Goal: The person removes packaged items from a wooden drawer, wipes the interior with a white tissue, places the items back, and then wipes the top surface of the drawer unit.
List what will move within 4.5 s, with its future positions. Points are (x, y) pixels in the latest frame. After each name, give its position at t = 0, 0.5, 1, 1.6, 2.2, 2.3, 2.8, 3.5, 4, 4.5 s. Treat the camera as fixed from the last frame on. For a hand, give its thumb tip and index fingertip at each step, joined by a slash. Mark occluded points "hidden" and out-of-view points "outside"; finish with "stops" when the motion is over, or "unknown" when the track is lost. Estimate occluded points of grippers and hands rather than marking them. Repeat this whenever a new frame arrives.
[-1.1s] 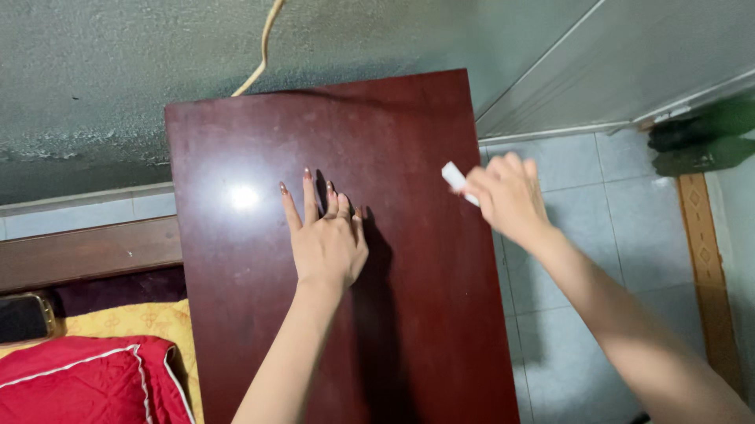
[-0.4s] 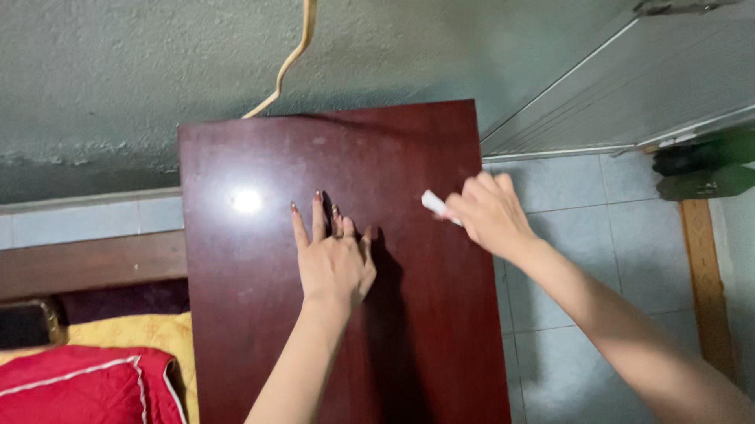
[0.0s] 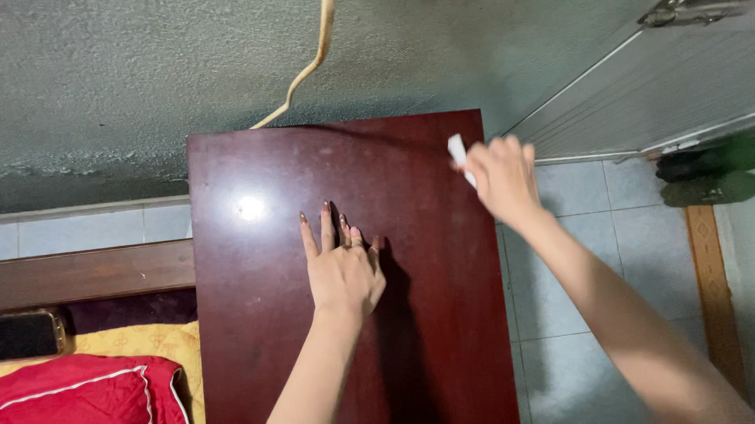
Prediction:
white tissue: (461, 157) (468, 134) (417, 199) (376, 172) (382, 173) (421, 148) (363, 210) (367, 246) (328, 288) (433, 323)
left hand: (373, 244)/(346, 225) (372, 245)/(352, 222) (369, 241)/(351, 220) (372, 242)/(353, 221) (369, 240)/(352, 218) (367, 242)/(350, 219) (332, 257)/(328, 233) (269, 347)/(268, 353) (225, 400)/(222, 394) outside/(209, 418)
right hand: (466, 162)/(469, 167) (476, 138)/(478, 141) (431, 206)/(430, 207) (397, 177)/(400, 175) (391, 184)/(398, 184) (428, 162)/(429, 162) (370, 221)/(377, 222) (381, 264)/(384, 257) (331, 309)/(339, 305) (429, 325)/(434, 332)

